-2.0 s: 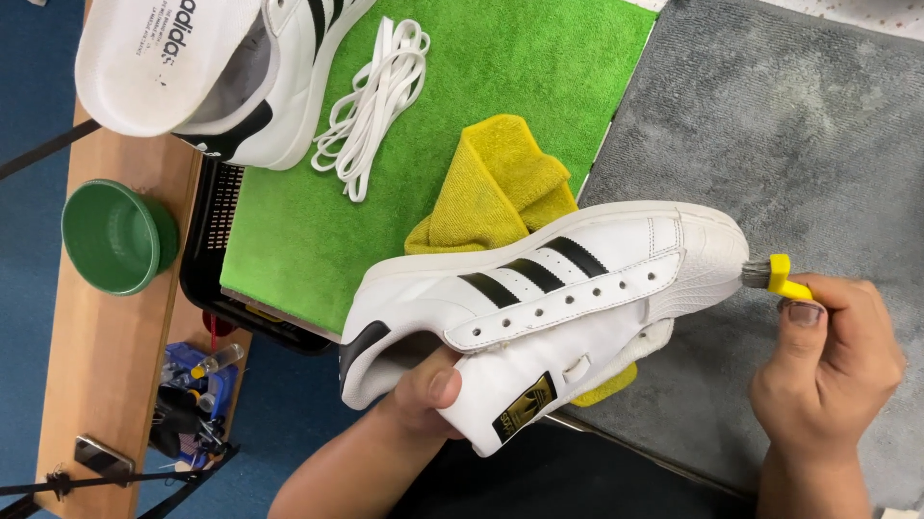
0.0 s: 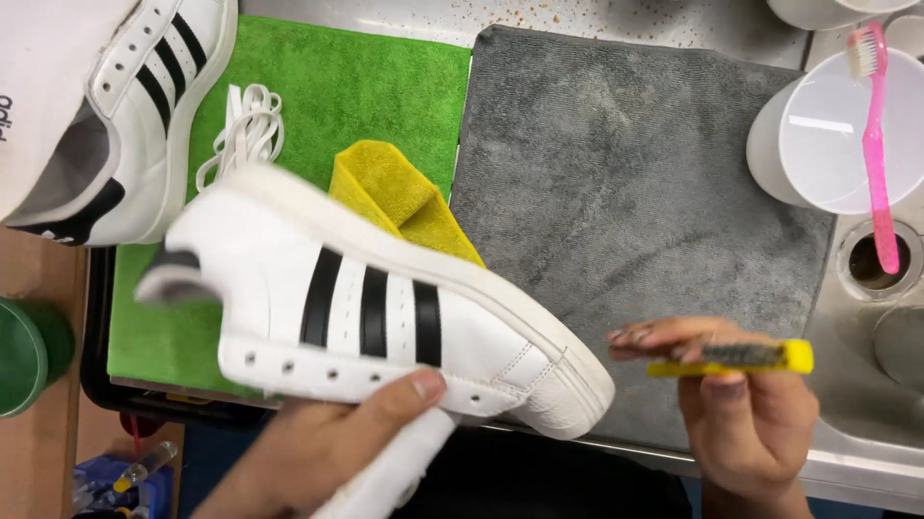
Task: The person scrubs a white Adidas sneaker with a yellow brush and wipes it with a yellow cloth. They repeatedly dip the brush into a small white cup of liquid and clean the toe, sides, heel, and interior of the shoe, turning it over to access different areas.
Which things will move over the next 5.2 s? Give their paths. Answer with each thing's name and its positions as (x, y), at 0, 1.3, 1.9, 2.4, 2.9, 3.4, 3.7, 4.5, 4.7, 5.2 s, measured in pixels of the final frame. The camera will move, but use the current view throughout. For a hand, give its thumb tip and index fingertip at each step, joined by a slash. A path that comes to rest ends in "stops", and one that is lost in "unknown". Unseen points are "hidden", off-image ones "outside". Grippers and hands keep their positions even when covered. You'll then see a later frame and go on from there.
white Adidas sneaker with black stripes: (372, 317) (392, 212) (414, 217) (415, 215) (409, 214) (412, 211) (414, 212) (414, 205) stops
yellow wire brush: (729, 363) hidden (633, 249) (612, 251) (589, 277) (591, 230) (573, 270) (601, 251) (609, 240) (594, 278)
left hand: (428, 380)/(432, 326) (459, 250)/(459, 280) (478, 238)/(428, 272) (481, 233)/(450, 269) (478, 231)/(469, 260) (479, 233)/(471, 255) (481, 233)/(469, 256) (481, 229)/(480, 249) stops

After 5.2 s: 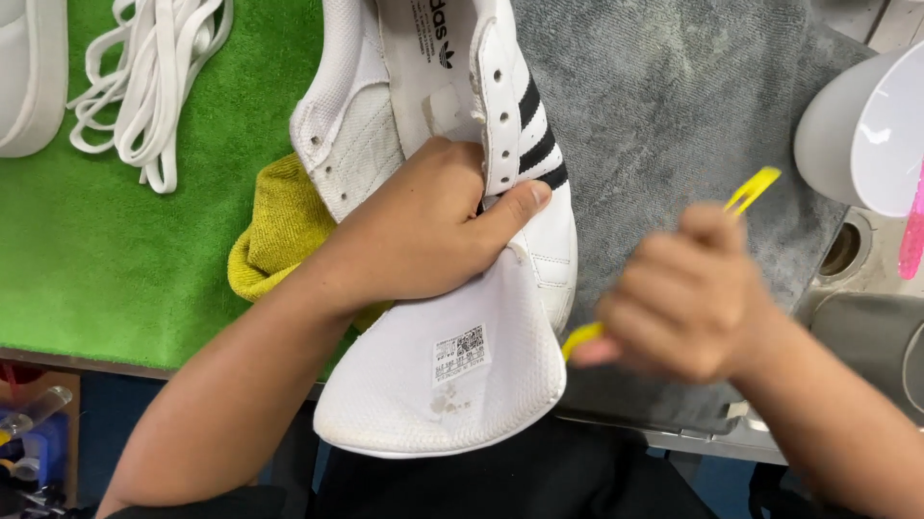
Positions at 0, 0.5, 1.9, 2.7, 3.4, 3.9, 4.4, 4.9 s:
white Adidas sneaker with black stripes: (448, 141) (452, 144) (457, 122) outside (408, 121) (405, 122) (368, 173) (280, 376)
yellow wire brush: (668, 265) (684, 272) (678, 300) (651, 216) stops
yellow cloth: (286, 238) (286, 238) (286, 238) (586, 281) (543, 263) (552, 257) (542, 261) (468, 240)
left hand: (542, 186)/(523, 214) (547, 185)/(524, 216) (554, 162)/(483, 211) (297, 222)/(263, 318) (517, 162)/(424, 214) (509, 165)/(439, 205) (486, 272)/(400, 310) (331, 357)/(272, 461)
right hand: (571, 361)/(621, 318) (599, 341)/(629, 321) (647, 341)/(647, 330) (661, 311)/(660, 281) (548, 376)/(531, 361) (509, 366)/(503, 334) (467, 379)/(486, 373) (469, 482)/(457, 304)

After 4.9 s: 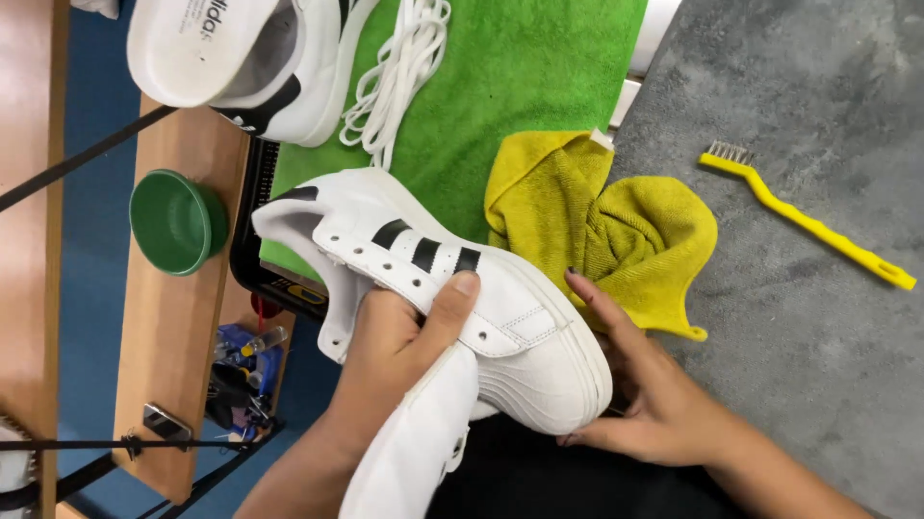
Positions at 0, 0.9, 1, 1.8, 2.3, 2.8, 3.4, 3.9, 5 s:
white Adidas sneaker with black stripes: (430, 296) (441, 282) (429, 278) (449, 282) (441, 298) (412, 268) (195, 447) (466, 197) (526, 138)
yellow wire brush: (806, 221) (806, 221) (806, 221) (806, 221) (806, 221) (806, 221) (806, 221) outside outside
left hand: (467, 281)/(417, 342) (446, 287)/(441, 266) (424, 267)/(430, 265) (488, 250)/(479, 287) (473, 274)/(492, 290) outside outside/(267, 493) (579, 375)/(576, 305) (625, 388)/(766, 287)
right hand: (561, 439)/(575, 280) (576, 415)/(573, 286) (560, 427)/(568, 276) (585, 401)/(591, 274) (559, 420)/(608, 284) (484, 364)/(533, 266) (787, 241)/(838, 200) outside outside

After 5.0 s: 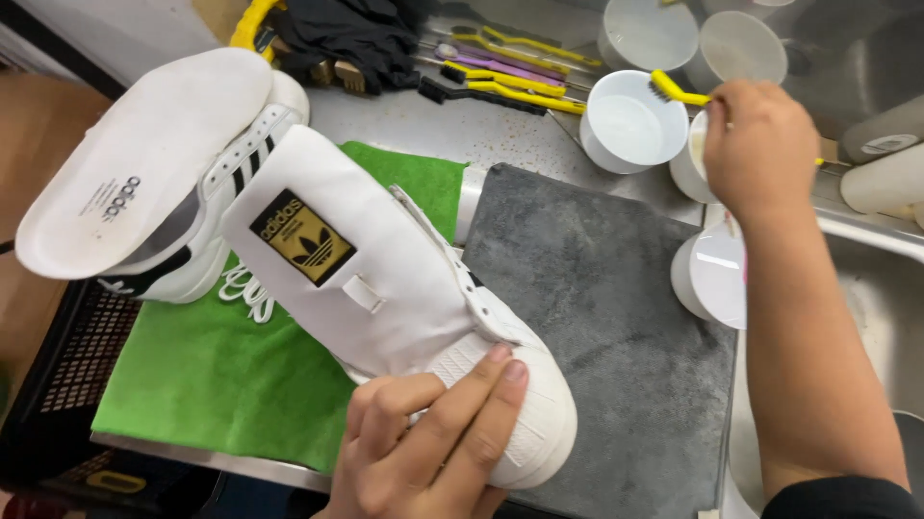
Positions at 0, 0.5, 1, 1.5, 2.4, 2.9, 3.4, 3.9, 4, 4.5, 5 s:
white Adidas sneaker with black stripes: (404, 310) (435, 319) (443, 339) (458, 344) (462, 345) (464, 347) (457, 333) (475, 301) (475, 301) (485, 311) (485, 307)
yellow wire brush: (729, 115) (706, 319) (639, 339) (639, 392) (645, 372) (670, 375) (674, 376) (753, 373) (747, 378) (713, 362) (653, 386)
left hand: (471, 437)/(524, 372) (532, 428)/(554, 377) (537, 451)/(562, 400) (548, 455)/(571, 405) (554, 443)/(576, 401) (554, 441)/(579, 402) (553, 434)/(580, 386) (560, 383)/(592, 334) (562, 379)/(593, 336) (572, 376)/(588, 387) (593, 395)/(616, 374)
right hand: (719, 106)/(720, 103) (684, 310)/(686, 331) (623, 333)/(640, 359) (616, 398)/(632, 410) (629, 367)/(639, 385) (645, 368)/(664, 394) (648, 374)/(660, 395) (745, 358)/(744, 380) (741, 364)/(737, 387) (674, 368)/(686, 385) (634, 388)/(652, 410)

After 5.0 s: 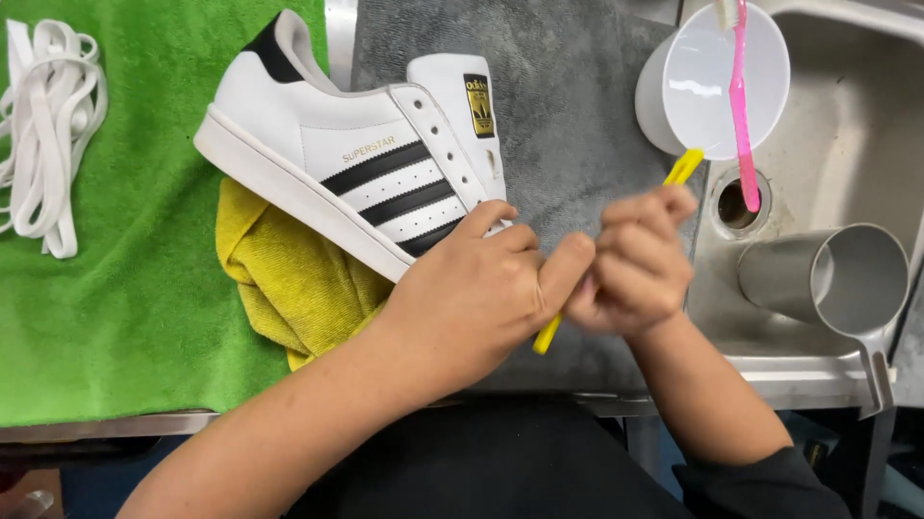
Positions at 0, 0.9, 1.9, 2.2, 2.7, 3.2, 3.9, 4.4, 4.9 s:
white Adidas sneaker with black stripes: (383, 180) (390, 178) (393, 181) (402, 182) (390, 207) (317, 286) (302, 311) stops
yellow wire brush: (616, 252) (628, 242) (627, 247) (623, 267) (662, 250) (577, 317) (512, 265) (510, 295) (519, 352)
left hand: (542, 276)/(569, 245) (530, 275)/(598, 226) (536, 279)/(582, 252) (540, 275)/(575, 271) (510, 358)/(518, 340) (413, 439)/(418, 446) (391, 465)/(399, 480) (391, 469)/(392, 487) (375, 468)/(383, 483)
right hand: (593, 261)/(616, 282) (598, 249)/(612, 270) (607, 244)/(612, 267) (600, 267)/(612, 292) (630, 249)/(644, 279) (545, 324)/(553, 341) (484, 267)/(504, 293) (487, 286)/(509, 316) (488, 360)/(501, 378)

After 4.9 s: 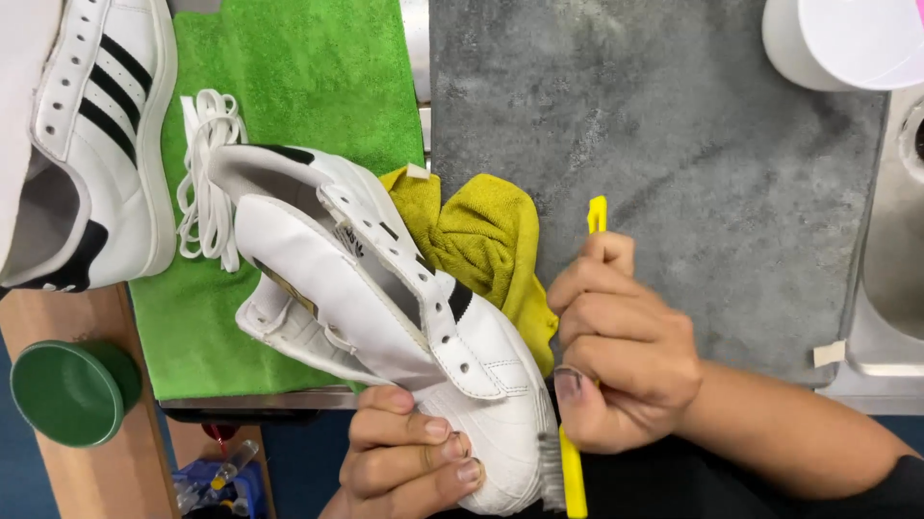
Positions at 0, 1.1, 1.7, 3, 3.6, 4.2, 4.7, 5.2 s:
white Adidas sneaker with black stripes: (390, 317) (397, 309) (393, 310) (282, 249) (353, 206) (319, 237) (290, 286) (276, 318)
yellow wire brush: (582, 360) (558, 376) (566, 355) (581, 246) stops
yellow cloth: (476, 245) (476, 245) (476, 245) (622, 387) (539, 363) (523, 384) (486, 379) (484, 356)
left hand: (468, 459)/(475, 474) (488, 444)/(509, 449) (489, 445)/(501, 455) (418, 322)/(422, 285) (522, 276)/(541, 237) (461, 326)/(475, 328) (438, 434)/(373, 426) (401, 424)/(369, 420)
right hand: (564, 362)/(585, 377) (569, 392)/(596, 392) (575, 340)/(607, 365) (779, 430)/(763, 390) (615, 228)/(634, 273) (551, 338)/(567, 318) (499, 279)/(526, 296) (457, 250)/(486, 269)

